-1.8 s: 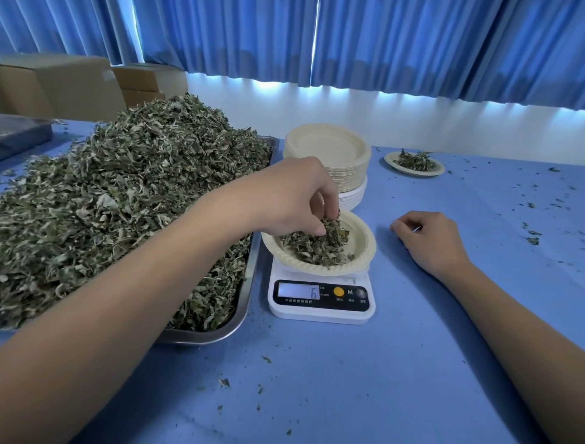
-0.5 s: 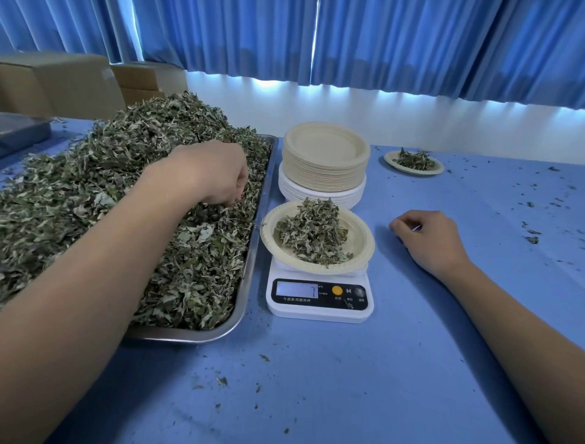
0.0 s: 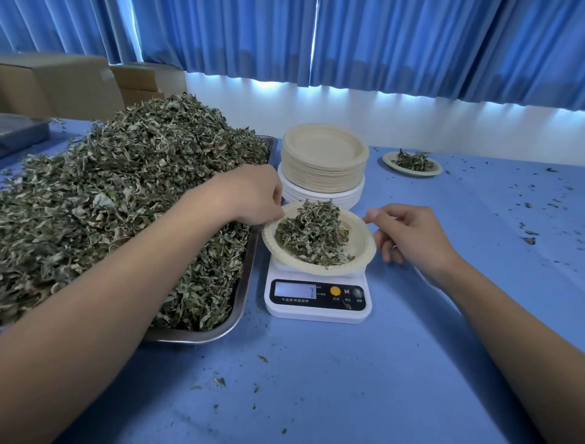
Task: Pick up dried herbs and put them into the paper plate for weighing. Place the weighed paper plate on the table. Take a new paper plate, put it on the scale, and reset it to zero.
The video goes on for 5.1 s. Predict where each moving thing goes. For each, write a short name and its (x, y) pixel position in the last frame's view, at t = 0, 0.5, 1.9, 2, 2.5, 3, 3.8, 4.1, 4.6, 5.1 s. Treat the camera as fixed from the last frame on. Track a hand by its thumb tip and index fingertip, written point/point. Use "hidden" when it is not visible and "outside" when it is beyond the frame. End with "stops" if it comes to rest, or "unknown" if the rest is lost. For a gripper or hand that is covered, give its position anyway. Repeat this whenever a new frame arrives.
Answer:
beige paper plate: (319, 239) (352, 234) (441, 190) (439, 187) (430, 179) stops
beige paper plate: (325, 146) (325, 146) (325, 146) (325, 146) (325, 146) (325, 146) (325, 146) (323, 142) (323, 139) (322, 134)
bunch of dried herbs: (315, 230) (346, 228) (434, 186) (433, 183) (423, 175) stops
left hand: (283, 209)/(277, 211) (308, 213)/(309, 200) (419, 208)/(425, 207) (422, 209)/(429, 207) (427, 202)/(437, 208) (416, 134)/(419, 143) (318, 162)/(325, 161) (318, 161)/(326, 160) (319, 155)/(325, 151) (318, 146)/(325, 145)
right hand: (370, 209)/(366, 224) (394, 227)/(393, 227) (449, 212)/(458, 219) (447, 208)/(455, 215) (447, 200)/(445, 206) (413, 149)/(412, 147) (328, 157)/(327, 162) (329, 158)/(326, 165) (329, 146)/(324, 155) (334, 143)/(328, 150)

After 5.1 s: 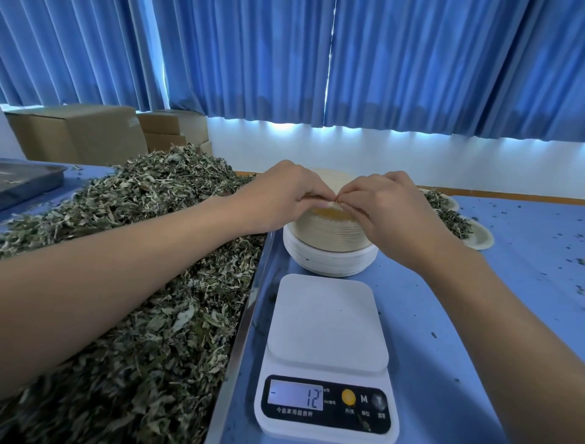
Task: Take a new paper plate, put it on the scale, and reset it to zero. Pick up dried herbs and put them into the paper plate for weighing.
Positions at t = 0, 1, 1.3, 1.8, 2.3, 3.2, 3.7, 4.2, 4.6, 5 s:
beige paper plate: (332, 187) (340, 205) (333, 301) (330, 308) stops
bunch of dried herbs: hidden hidden hidden hidden hidden (240, 229) (302, 266) (317, 303) stops
left hand: (327, 202)/(334, 201) (341, 234)/(338, 236) (327, 349)/(329, 333) (248, 256)/(245, 244) (223, 291)/(244, 270) (244, 243)/(250, 218) (319, 281)/(323, 250) (243, 271)/(251, 250) (211, 298)/(217, 292) (277, 291)/(276, 275)
right hand: (345, 200)/(338, 205) (366, 231)/(357, 233) (360, 336)/(342, 325) (425, 279)/(418, 291) (429, 302)/(423, 297) (427, 306)/(422, 296) (425, 305)/(421, 295) (425, 305)/(421, 296) (426, 307)/(421, 296) (422, 283)/(415, 290)

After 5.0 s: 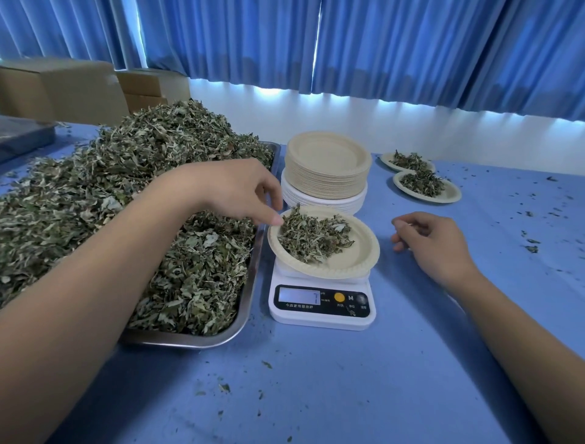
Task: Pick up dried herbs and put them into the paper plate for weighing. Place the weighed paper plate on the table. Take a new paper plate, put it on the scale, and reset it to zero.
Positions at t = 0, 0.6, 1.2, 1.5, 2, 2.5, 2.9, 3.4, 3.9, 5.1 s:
beige paper plate: (324, 241) (331, 244) (428, 237) (454, 232) (455, 227) (468, 221) stops
bunch of dried herbs: (314, 235) (323, 238) (423, 233) (455, 231) (455, 225) (468, 219) (464, 218) (458, 217) stops
left hand: (283, 221)/(281, 211) (308, 253)/(307, 203) (421, 261)/(406, 224) (451, 260)/(433, 229) (433, 239)/(427, 227) (426, 221)/(438, 227) (422, 206)/(436, 210) (327, 141)/(350, 135) (325, 159)/(324, 171) (321, 158)/(326, 161)
right hand: (399, 221)/(393, 227) (374, 239)/(373, 223) (473, 231)/(467, 227) (500, 235)/(501, 240) (492, 236)/(492, 239) (492, 232)/(505, 237) (457, 209)/(445, 209) (345, 158)/(335, 161) (339, 170)/(338, 177) (335, 159)/(341, 173)

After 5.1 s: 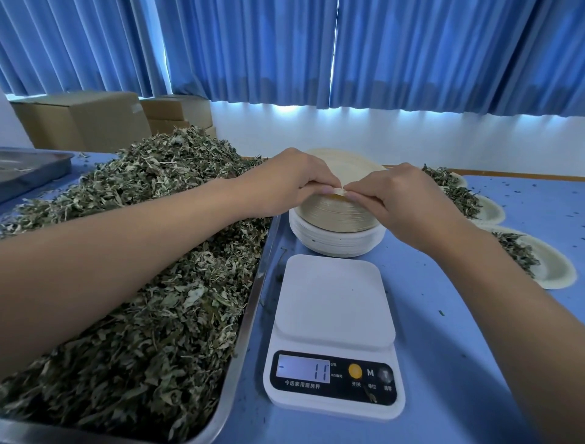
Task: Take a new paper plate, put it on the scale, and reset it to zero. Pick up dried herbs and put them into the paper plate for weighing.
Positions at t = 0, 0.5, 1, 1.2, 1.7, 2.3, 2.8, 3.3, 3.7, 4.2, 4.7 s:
beige paper plate: (341, 171) (340, 167) (366, 222) (340, 283) stops
bunch of dried herbs: hidden hidden hidden hidden hidden hidden (238, 249) (232, 229) (251, 216) (336, 280) (333, 287)
left hand: (331, 187)/(338, 190) (335, 186)/(339, 185) (335, 253)/(342, 248) (317, 316)/(332, 304) (240, 307)/(231, 285) (237, 307)/(231, 279) (225, 265)/(233, 248) (220, 213)/(237, 207) (240, 216)/(249, 200) (340, 273)/(345, 249) (241, 272)/(258, 216)
right hand: (348, 189)/(356, 204) (360, 182)/(366, 191) (403, 247)/(375, 238) (379, 314)/(351, 302) (457, 245)/(438, 278) (430, 245)/(418, 284) stops

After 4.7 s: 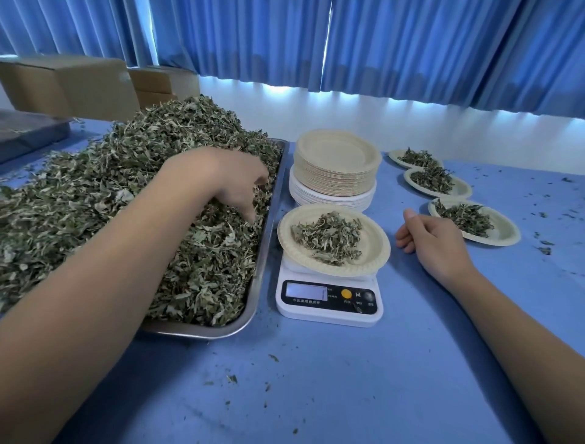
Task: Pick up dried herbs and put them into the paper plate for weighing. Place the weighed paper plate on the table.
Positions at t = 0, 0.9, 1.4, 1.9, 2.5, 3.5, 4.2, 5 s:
beige paper plate: (334, 240) (334, 240) (334, 240) (334, 240) (334, 240) (392, 225) (429, 168) (367, 158)
bunch of dried herbs: (329, 237) (329, 237) (329, 237) (329, 237) (329, 237) (392, 222) (434, 161) (371, 152)
pinch of dried herbs: hidden (251, 214) (282, 183) (312, 219) (312, 219) (382, 205) (425, 152) (366, 149)
left hand: (254, 221)/(267, 177) (239, 219)/(250, 211) (279, 193)/(287, 180) (263, 192)/(295, 187) (245, 229)/(255, 218) (381, 219)/(377, 194) (428, 178)/(433, 183) (383, 171)/(385, 171)
right hand: (408, 209)/(397, 238) (407, 210)/(397, 239) (407, 210)/(397, 238) (406, 210)/(397, 240) (407, 211)/(398, 239) (428, 219)/(431, 236) (461, 184)/(459, 192) (388, 164)/(393, 168)

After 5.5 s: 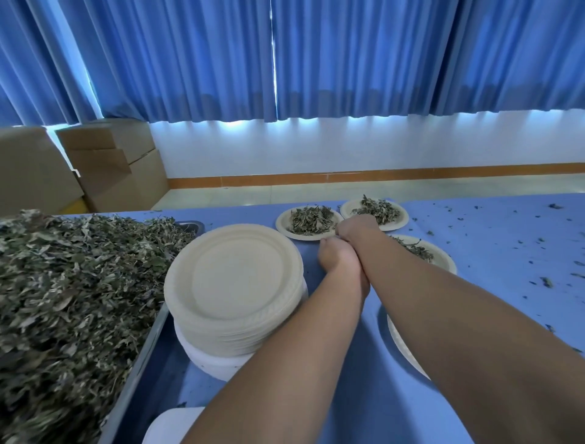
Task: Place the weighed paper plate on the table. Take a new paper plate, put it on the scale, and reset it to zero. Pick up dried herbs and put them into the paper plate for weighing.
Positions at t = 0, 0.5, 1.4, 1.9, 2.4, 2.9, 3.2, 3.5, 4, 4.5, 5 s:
beige paper plate: (234, 274) (234, 274) (234, 274) (234, 274) (230, 274) (222, 277) (216, 276) (188, 323) outside (242, 437) (242, 437)

